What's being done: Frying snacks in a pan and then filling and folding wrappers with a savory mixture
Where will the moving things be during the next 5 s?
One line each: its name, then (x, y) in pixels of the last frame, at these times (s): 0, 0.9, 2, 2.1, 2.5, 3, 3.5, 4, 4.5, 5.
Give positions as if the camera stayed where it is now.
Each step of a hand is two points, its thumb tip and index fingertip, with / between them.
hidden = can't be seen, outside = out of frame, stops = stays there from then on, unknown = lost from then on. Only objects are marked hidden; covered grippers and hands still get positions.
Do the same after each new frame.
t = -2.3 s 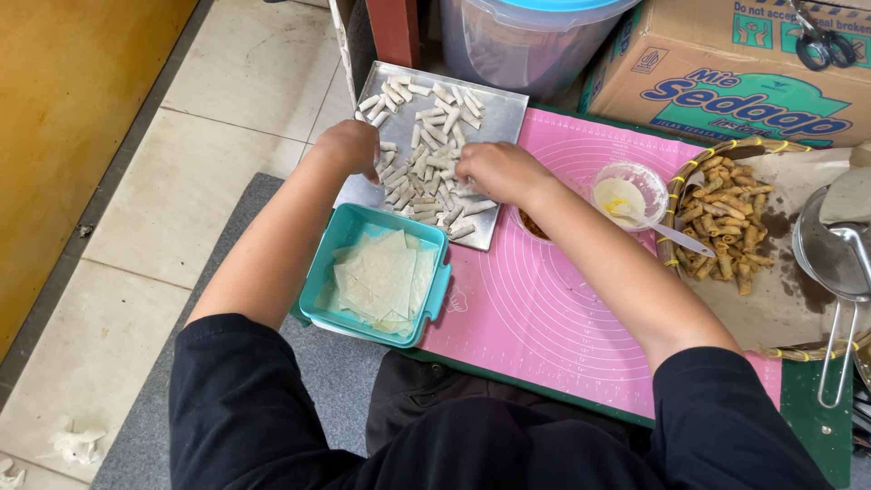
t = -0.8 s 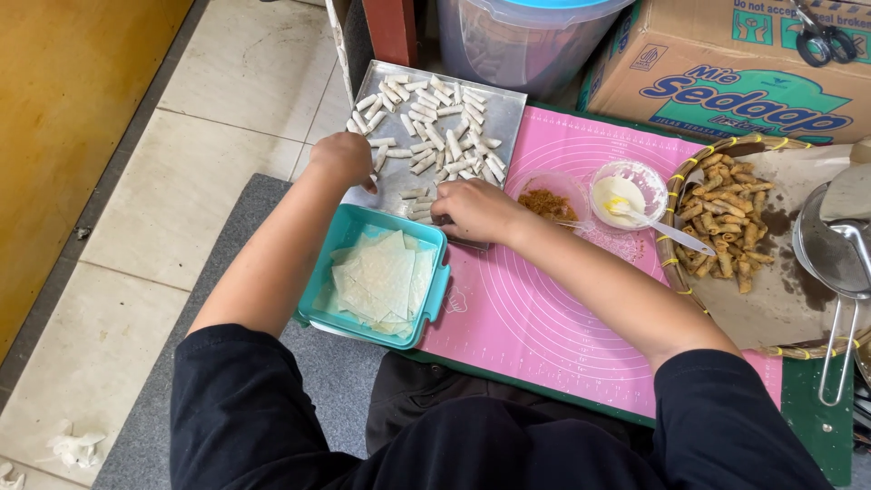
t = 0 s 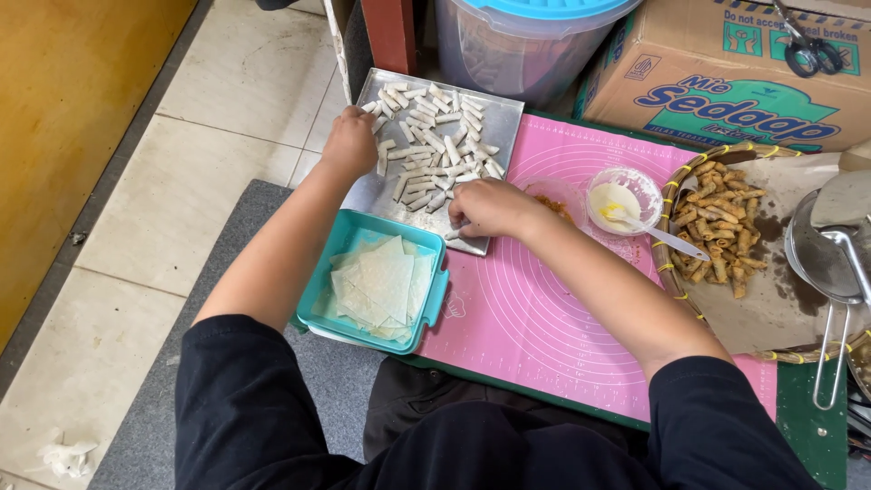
triangular pastry wrapper: hidden hidden hidden (377, 277) (377, 277) (377, 277) (372, 272) (394, 272) (506, 302) (588, 328)
left hand: (371, 143)/(371, 123) (394, 142)/(417, 126) (397, 137)/(415, 117) (397, 132)/(410, 110) (400, 137)/(408, 110) (361, 242)/(356, 195) (355, 302)/(349, 273) (380, 283)/(376, 277) (488, 281)/(530, 312) (605, 331)/(608, 302)
right hand: (465, 234)/(464, 228) (472, 150)/(455, 155) (473, 120)/(449, 124) (472, 116)/(450, 124) (475, 118)/(451, 117) (419, 230)/(408, 231) (400, 278)/(388, 264) (410, 278)/(408, 266) (544, 324)/(542, 323) (627, 345)/(628, 317)

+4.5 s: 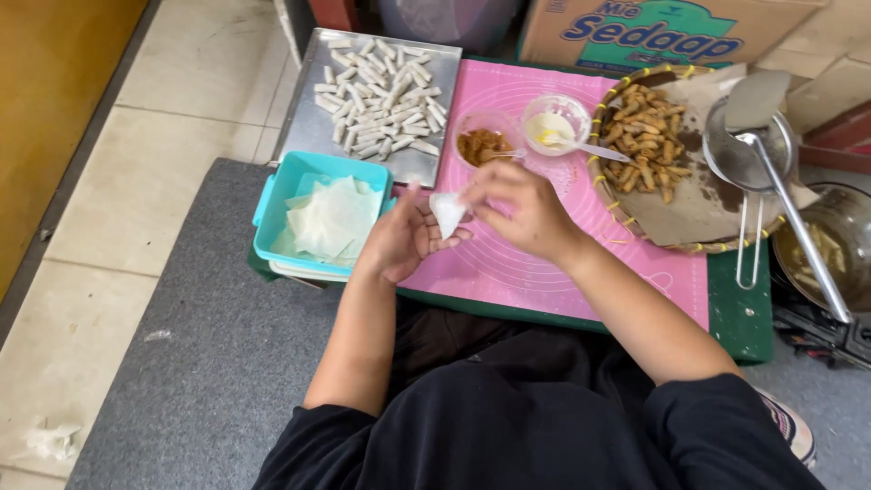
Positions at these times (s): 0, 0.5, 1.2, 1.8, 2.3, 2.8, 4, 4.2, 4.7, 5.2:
triangular pastry wrapper: (446, 212) (526, 234) stops
small clear plastic spoon: (504, 154) (504, 154) (504, 154) (507, 154) (499, 147) (500, 161) (504, 166) (508, 159) (511, 156) (501, 179)
left hand: (418, 179)/(461, 207) (536, 225)/(538, 201) (521, 237)/(521, 204) (474, 171)/(459, 161) (474, 157)/(472, 162) (464, 162)/(462, 166) (471, 167)/(467, 170) stops
right hand: (469, 207)/(465, 205) (552, 230)/(553, 208) (547, 235)/(547, 216) (522, 158)/(531, 148) (518, 145)/(525, 141) (524, 150)/(535, 139) (519, 171)/(518, 164) (526, 166)/(526, 157) (533, 168)/(532, 161) (516, 182)/(512, 174)

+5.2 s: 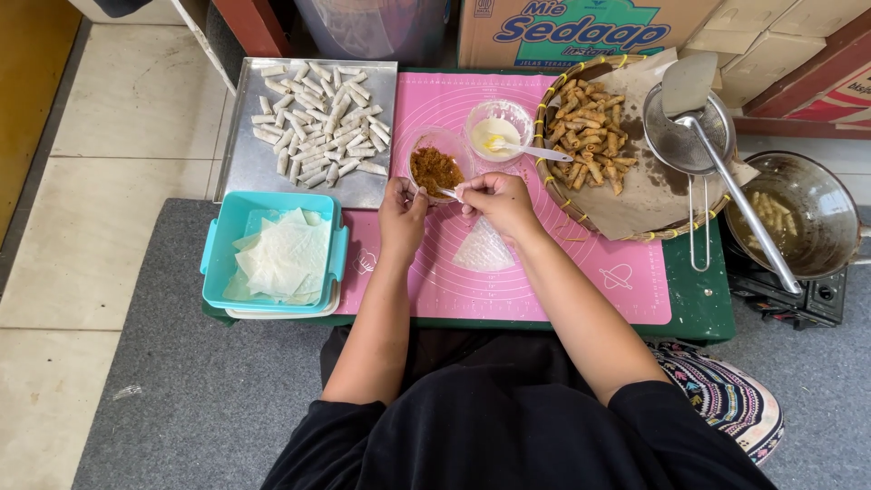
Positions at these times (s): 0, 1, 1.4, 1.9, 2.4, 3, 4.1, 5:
small clear plastic spoon: (450, 192) (461, 173) (460, 165) (470, 174) (505, 236) (506, 246) (512, 242) (452, 170)
left hand: (418, 188)/(416, 194) (406, 181)/(405, 184) (417, 179)/(415, 181) (416, 191)/(412, 194) (450, 255)/(443, 243) (460, 263)/(452, 251) stops
right hand: (462, 197)/(458, 188) (477, 181)/(478, 172) (473, 173)/(474, 164) (485, 179)/(487, 174) (527, 244)/(527, 237) (528, 254)/(525, 245) (537, 253)/(532, 244) (497, 205)/(491, 202)

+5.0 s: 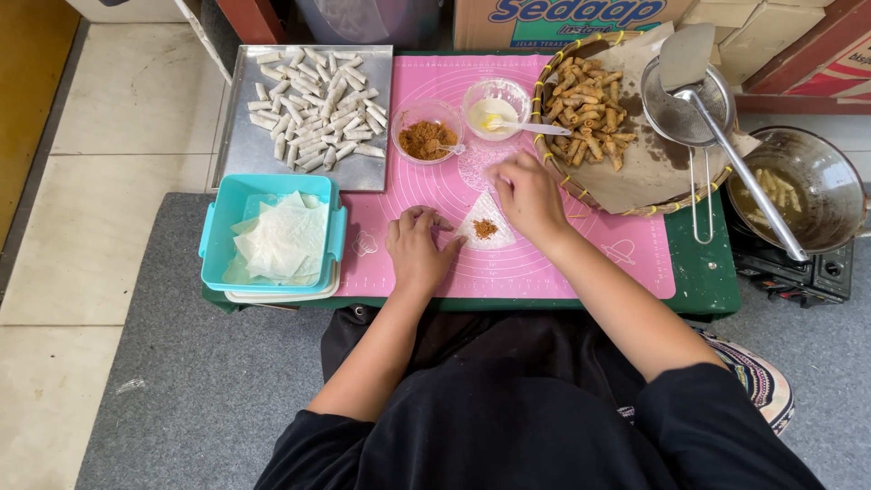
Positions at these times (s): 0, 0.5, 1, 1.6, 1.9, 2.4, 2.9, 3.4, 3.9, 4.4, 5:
pastry brush with yellow bristles: (528, 127) (528, 127) (528, 127) (531, 122) (542, 94) (545, 111) (554, 96) (553, 102) (559, 83) (555, 118) (556, 106)
left hand: (460, 242)/(446, 228) (460, 232)/(441, 213) (459, 228)/(440, 210) (504, 127)/(497, 63) (493, 145)/(498, 68) (491, 145)/(498, 76) (494, 147)/(497, 74) stops
right hand: (493, 182)/(487, 178) (510, 198)/(498, 197) (507, 191)/(492, 193) (530, 127)/(525, 117) (531, 98)/(535, 85) (554, 109)/(558, 105) (573, 84)/(578, 81) (574, 80)/(573, 63) (568, 62)/(569, 47) (561, 114)/(564, 121) (579, 87)/(576, 80)

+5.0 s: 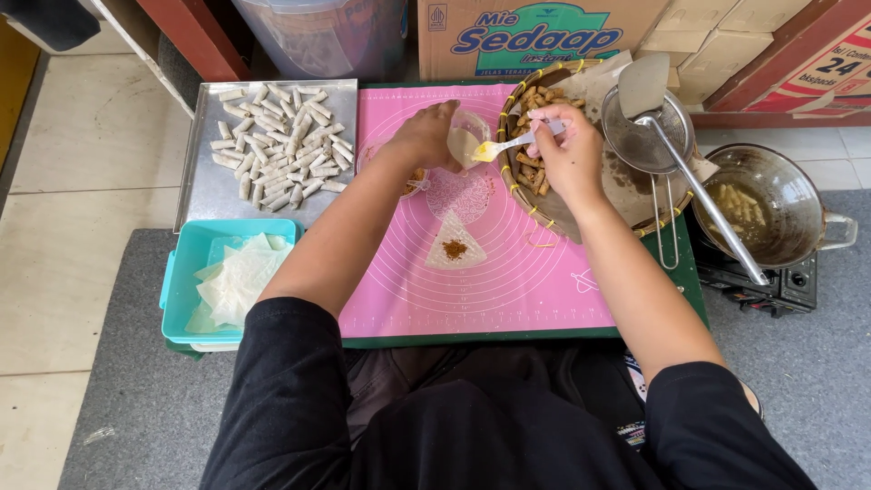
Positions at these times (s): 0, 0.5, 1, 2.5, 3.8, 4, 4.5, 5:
pastry brush with yellow bristles: (517, 140) (533, 123) (527, 112) (501, 205) (509, 207) (502, 203) (490, 150) (493, 156)
left hand: (458, 177)/(455, 103) (457, 174)/(453, 104) (457, 169)/(434, 81) (434, 249)/(437, 242) (434, 250)/(439, 242) (434, 250)/(439, 243) (421, 253)/(417, 243) (423, 263)/(410, 254)
right hand: (538, 122)/(535, 116) (561, 106)/(561, 97) (571, 104)/(575, 93) (529, 195)/(532, 187) (543, 195)/(548, 187) (542, 190)/(547, 183) (512, 145)/(515, 132) (491, 251)/(495, 242)

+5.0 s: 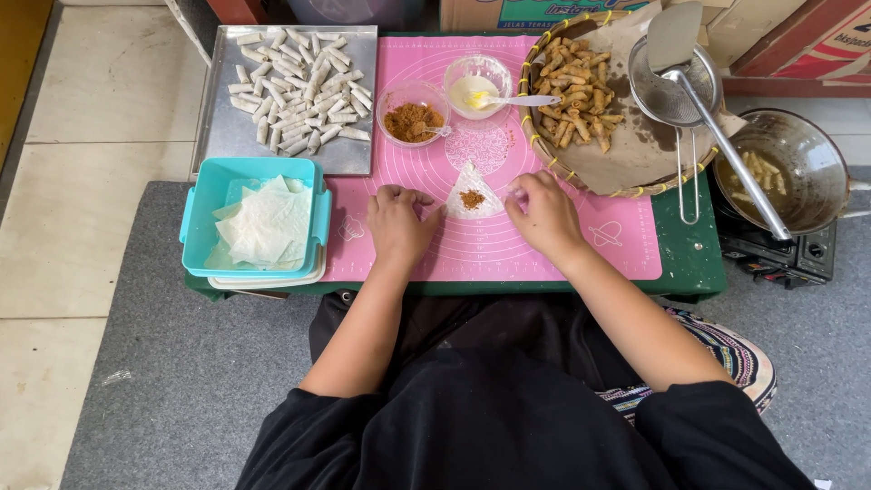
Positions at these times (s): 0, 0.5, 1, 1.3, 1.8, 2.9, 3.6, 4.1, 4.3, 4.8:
left hand: (439, 213)/(426, 204) (443, 213)/(430, 212) (446, 211)/(434, 208) (448, 209)/(439, 209) (450, 208)/(443, 205) (467, 208)/(465, 207) (455, 217)/(459, 202) (450, 223)/(460, 208) (458, 222)/(459, 213) (463, 216)/(456, 212)
right hand: (507, 204)/(511, 195) (496, 209)/(504, 204) (491, 208)/(493, 192) (480, 214)/(484, 194) (477, 220)/(477, 208) (482, 218)/(478, 211) (491, 217)/(481, 215) (495, 218)/(481, 213) (496, 217)/(482, 212) (482, 225)/(479, 212)

